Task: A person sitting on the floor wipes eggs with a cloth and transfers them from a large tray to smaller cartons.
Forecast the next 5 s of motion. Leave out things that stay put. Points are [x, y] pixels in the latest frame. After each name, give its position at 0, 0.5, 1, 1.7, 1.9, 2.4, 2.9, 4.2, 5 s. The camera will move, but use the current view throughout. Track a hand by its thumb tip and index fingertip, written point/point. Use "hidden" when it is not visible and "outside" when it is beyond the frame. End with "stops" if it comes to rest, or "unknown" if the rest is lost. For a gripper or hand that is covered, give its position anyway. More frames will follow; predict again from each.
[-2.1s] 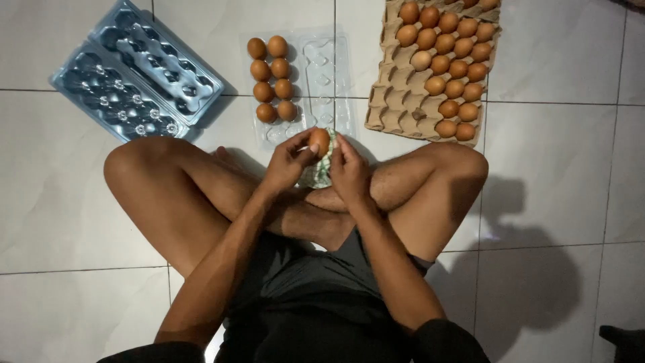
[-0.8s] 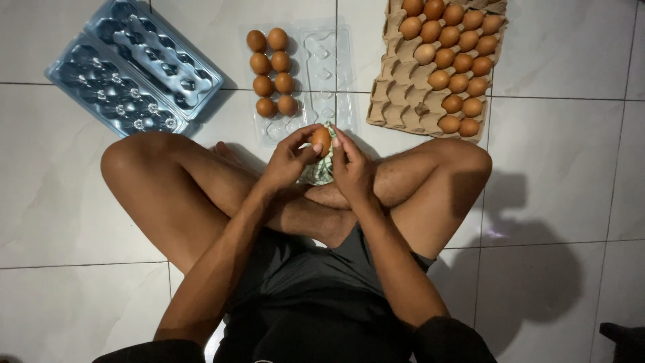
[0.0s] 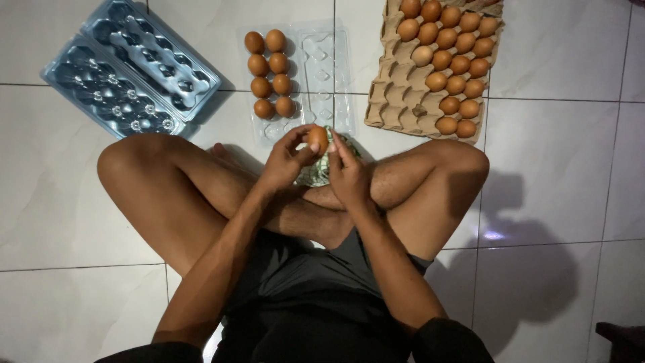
brown egg: [316, 139] [319, 141] [313, 133] [317, 147] [319, 140] [320, 145] [319, 144] [324, 150] [323, 151]
left hand: [316, 144]/[312, 123] [320, 149]/[319, 124] [312, 140]/[309, 117] [319, 156]/[319, 131] [320, 152]/[318, 125] [321, 156]/[319, 131] [320, 156]/[321, 130] [324, 161]/[327, 137] [325, 162]/[328, 138]
right hand: [333, 148]/[333, 127] [333, 145]/[330, 125] [322, 154]/[319, 135] [321, 150]/[319, 129] [332, 149]/[330, 129] [329, 147]/[325, 127] [328, 149]/[326, 137] [338, 142]/[336, 134] [335, 145]/[332, 136]

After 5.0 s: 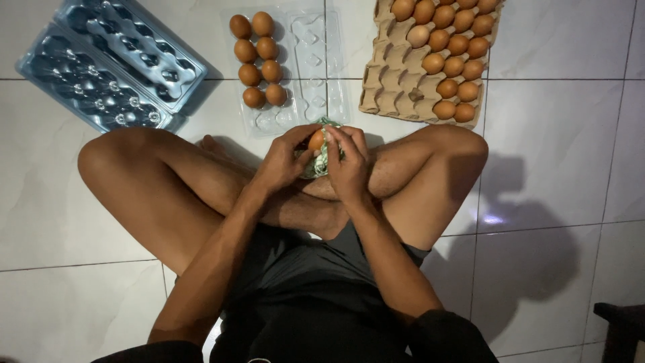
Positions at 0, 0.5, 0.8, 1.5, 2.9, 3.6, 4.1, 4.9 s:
brown egg: [317, 140] [317, 134] [316, 135] [320, 141] [316, 132] [310, 127] [313, 134] [314, 137]
left hand: [320, 151]/[322, 126] [315, 147]/[318, 119] [316, 147]/[317, 120] [320, 153]/[324, 127] [316, 145]/[317, 114] [318, 141]/[309, 108] [328, 154]/[319, 115] [330, 157]/[324, 120]

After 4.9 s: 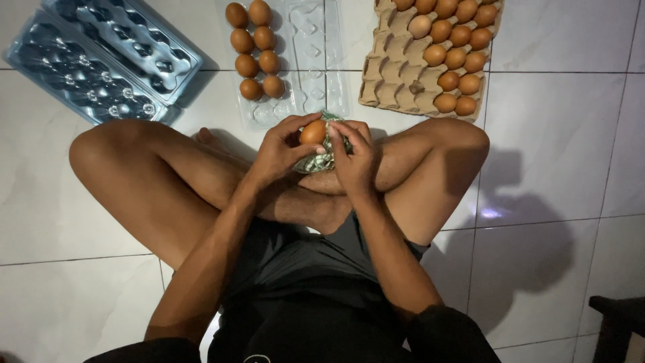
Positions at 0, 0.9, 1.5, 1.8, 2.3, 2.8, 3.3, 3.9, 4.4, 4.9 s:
left hand: [329, 152]/[323, 115] [329, 150]/[323, 113] [319, 146]/[320, 111] stops

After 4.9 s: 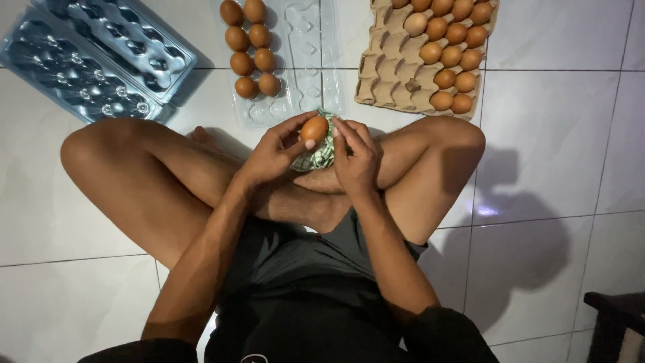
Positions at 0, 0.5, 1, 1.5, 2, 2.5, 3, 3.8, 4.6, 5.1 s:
brown egg: [314, 129] [307, 127] [307, 120] [309, 123] [304, 115] [313, 127] [309, 127] [311, 127] [303, 115] [309, 123]
left hand: [313, 145]/[316, 112] [309, 138]/[315, 109] [303, 123]/[305, 103] [301, 122]/[314, 116] [293, 117]/[300, 94] [308, 130]/[311, 112] [303, 127]/[312, 116] [309, 141]/[312, 110] [305, 128]/[299, 97] [310, 138]/[305, 107]
right hand: [337, 132]/[332, 117] [318, 147]/[313, 128] [319, 141]/[321, 115] [320, 136]/[321, 108] [312, 142]/[313, 118] [330, 138]/[325, 112] [312, 143]/[313, 114] [306, 143]/[319, 107] [311, 145]/[315, 112] [308, 137]/[316, 103]

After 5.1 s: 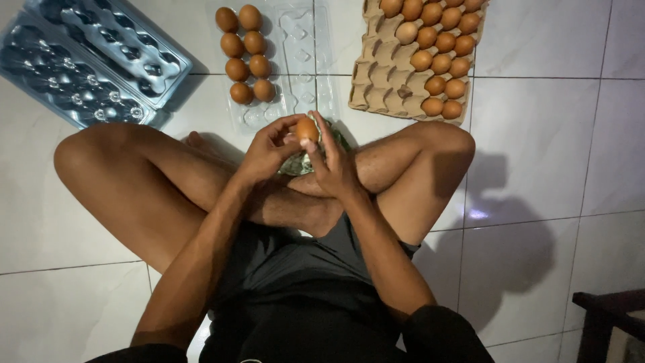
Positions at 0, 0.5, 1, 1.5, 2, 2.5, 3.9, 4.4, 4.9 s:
brown egg: [306, 130] [298, 125] [303, 129] [298, 123] [298, 122] [299, 126] [303, 127] [310, 138] [314, 145]
green and white checked cloth: [312, 151] [311, 151] [315, 151] [322, 143] [324, 142] [323, 144] [316, 150] [316, 153] [317, 143]
left hand: [307, 145]/[302, 114] [310, 139]/[289, 110] [314, 136]/[304, 122] [303, 123]/[303, 123] [305, 127]/[299, 116] [307, 128]/[301, 119] [308, 130]/[304, 117] [314, 146]/[313, 131] [320, 158]/[321, 138]
right hand: [305, 144]/[312, 111] [311, 149]/[317, 120] [314, 144]/[318, 114] [301, 151]/[310, 117] [297, 158]/[310, 115] [298, 158]/[314, 113] [307, 149]/[318, 117] [320, 135]/[319, 107] [323, 132]/[336, 100]

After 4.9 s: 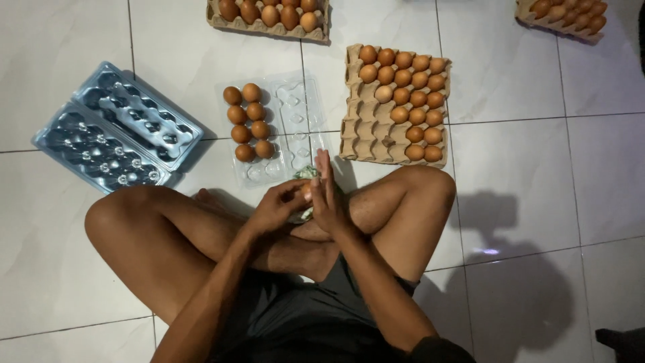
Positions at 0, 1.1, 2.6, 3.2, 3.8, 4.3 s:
brown egg: [307, 191] [301, 185] [247, 169] [251, 174] stops
green and white checked cloth: [309, 189] [313, 189] [305, 197] [316, 195] [324, 194] [330, 197]
left hand: [313, 201]/[314, 183] [301, 190]/[305, 180] [253, 175]/[240, 170] [251, 178]/[242, 172] [416, 168]/[415, 150] [419, 157]/[417, 153]
right hand: [313, 178]/[324, 150] [291, 193]/[302, 158] [301, 188]/[295, 169] [300, 195]/[295, 176] [290, 218]/[292, 190] [301, 215]/[297, 193]

